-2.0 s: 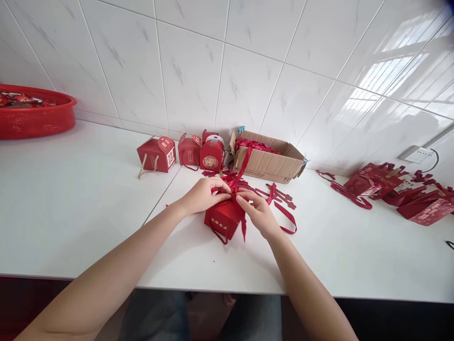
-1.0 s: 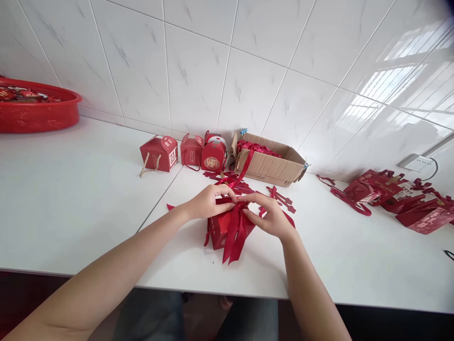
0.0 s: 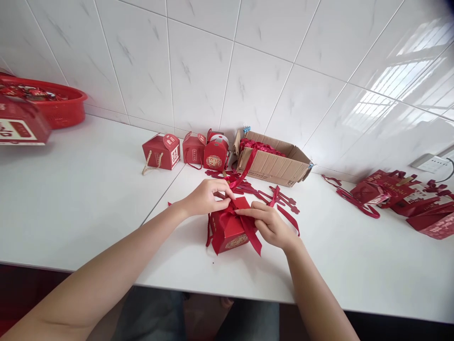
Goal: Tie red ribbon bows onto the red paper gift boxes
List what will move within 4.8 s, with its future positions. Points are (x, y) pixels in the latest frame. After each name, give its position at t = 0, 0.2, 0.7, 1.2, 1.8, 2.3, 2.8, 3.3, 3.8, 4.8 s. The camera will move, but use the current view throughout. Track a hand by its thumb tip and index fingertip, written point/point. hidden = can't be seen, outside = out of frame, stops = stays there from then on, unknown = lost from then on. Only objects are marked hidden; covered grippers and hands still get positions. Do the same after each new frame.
left hand: (228, 201)/(235, 202) (227, 201)/(235, 202) (234, 204)/(231, 203) (236, 208)/(228, 212) (239, 204)/(225, 209) (239, 206)/(225, 209) (240, 206)/(225, 210) (238, 204)/(225, 207) (236, 188)/(233, 193) (246, 212)/(236, 212)
right hand: (256, 217)/(235, 213) (254, 217)/(237, 210) (246, 219)/(240, 212) (254, 216)/(248, 212) (258, 219)/(238, 219) (250, 219)/(239, 214) (253, 221)/(237, 220) (253, 218)/(237, 218) (268, 201)/(271, 211) (256, 240)/(256, 243)

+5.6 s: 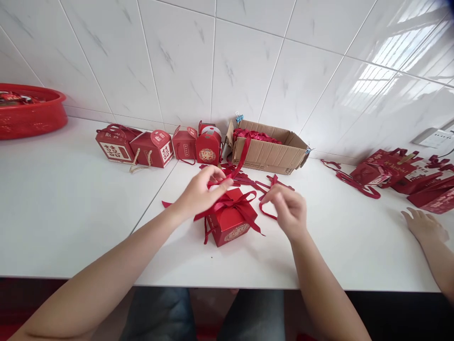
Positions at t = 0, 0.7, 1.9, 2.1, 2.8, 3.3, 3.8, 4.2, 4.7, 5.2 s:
left hand: (231, 181)/(223, 183) (208, 201)/(217, 209) (218, 225)/(227, 233) (227, 228)/(232, 230) (231, 239)/(243, 240) (209, 195)/(219, 188) (223, 195)/(230, 190) (222, 195)/(227, 188) (229, 191)/(226, 192) (230, 194)/(228, 197)
right hand: (266, 201)/(262, 208) (234, 203)/(235, 204) (234, 204)/(232, 206) (235, 205)/(233, 206) (234, 204)/(233, 206) (256, 196)/(246, 189) (250, 196)/(246, 190) (265, 185)/(253, 187) (249, 200)/(250, 199) (249, 211)/(251, 217)

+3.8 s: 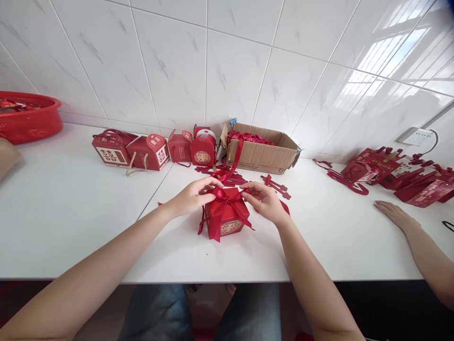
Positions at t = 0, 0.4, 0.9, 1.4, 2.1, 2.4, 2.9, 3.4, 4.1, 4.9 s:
red gift box with ribbon bow and round gold emblem: (225, 214) (225, 214) (225, 215) (225, 221) (226, 222) (226, 221) (227, 217) (227, 212) (303, 173) (308, 176)
left hand: (217, 194)/(224, 190) (216, 195)/(221, 187) (222, 190)/(221, 191) (224, 194)/(222, 196) (224, 194)/(220, 198) (222, 193)/(219, 196) (203, 179)/(201, 189) (211, 221)/(217, 220) (215, 213)/(209, 222) (166, 159)/(129, 151)
right hand: (243, 195)/(240, 190) (256, 184)/(245, 187) (242, 198)/(243, 198) (241, 208)/(243, 214) (243, 203)/(239, 211) (244, 203)/(245, 208) (249, 239)/(235, 186) (239, 228)/(232, 186) (290, 177)/(325, 173) (285, 179)/(297, 170)

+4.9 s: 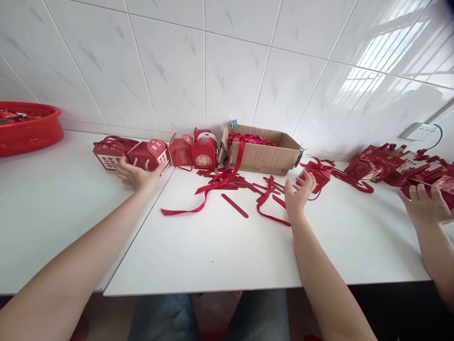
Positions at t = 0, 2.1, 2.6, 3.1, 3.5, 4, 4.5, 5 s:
red gift box with beige rope handles: (150, 155) (208, 182) (204, 181) (207, 185) stops
long red satin ribbon: (204, 198) (275, 219) (247, 219) (250, 229) stops
left hand: (167, 164)/(130, 157) (210, 202)/(198, 169) (212, 201)/(201, 174) (207, 199)/(213, 184) (208, 198)/(213, 185) (208, 198)/(213, 185) (207, 198)/(213, 185) (210, 182)/(213, 174)
right hand: (288, 180)/(301, 170) (264, 162)/(270, 175) (233, 160)/(243, 174) (233, 180)/(244, 189) (236, 177)/(248, 186) (233, 182)/(244, 190) (228, 187)/(243, 194) (225, 182)/(236, 192)

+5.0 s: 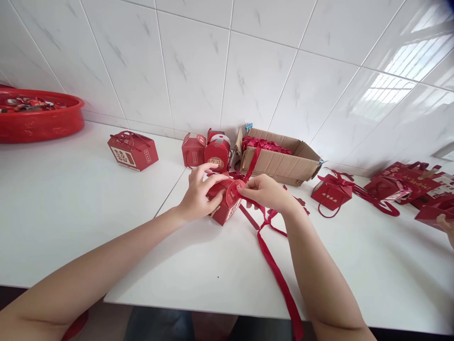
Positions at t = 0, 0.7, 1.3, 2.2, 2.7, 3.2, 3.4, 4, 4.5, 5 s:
red gift box with beige rope handles: (224, 200) (225, 200) (225, 198) (230, 207) (230, 206) (232, 206) (236, 204) (233, 213) (236, 213) (237, 214)
long red satin ribbon: (265, 250) (268, 250) (260, 249) (258, 250) (259, 250) (261, 235) (252, 220) (238, 175) (250, 186) (274, 175)
left hand: (222, 188)/(226, 180) (225, 177)/(227, 181) (230, 181)/(223, 170) (223, 178)/(222, 175) (225, 173)/(222, 176) (236, 130)/(230, 133) (232, 124)/(225, 130) (218, 108)/(220, 111) (247, 126)/(249, 136) (221, 225)/(212, 209)
right hand: (239, 192)/(250, 203) (236, 189)/(252, 200) (245, 161)/(241, 171) (226, 177)/(225, 183) (227, 174)/(226, 183) (248, 195)/(234, 174) (239, 193)/(236, 188) (236, 192)/(254, 199) (256, 168)/(245, 169) (320, 135)/(287, 150)

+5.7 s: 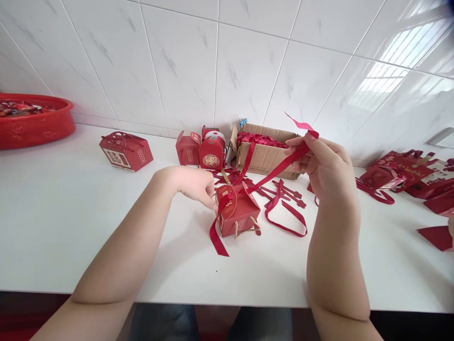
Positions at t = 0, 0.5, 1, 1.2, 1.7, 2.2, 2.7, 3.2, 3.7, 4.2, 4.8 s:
red gift box with beige rope handles: (236, 210) (253, 211) (255, 211) (253, 211) (243, 208) (239, 209) (234, 210) (230, 212) (229, 218) stops
long red satin ribbon: (266, 181) (281, 185) (279, 181) (278, 182) (263, 181) (261, 180) (260, 178) (251, 164) (247, 166) (249, 155) (251, 163)
left hand: (218, 211)/(205, 208) (230, 224)/(223, 215) (209, 190)/(203, 193) (201, 179)/(183, 183) (189, 190)/(183, 192) unknown
right hand: (309, 132)/(288, 146) (309, 133)/(289, 145) (326, 130)/(309, 134) (336, 127)/(313, 134) (326, 132)/(312, 145) (319, 135)/(313, 134) (310, 128)/(301, 137) (273, 95)/(264, 106) (266, 86)/(258, 95) (253, 92)/(251, 104) (244, 87)/(247, 108)

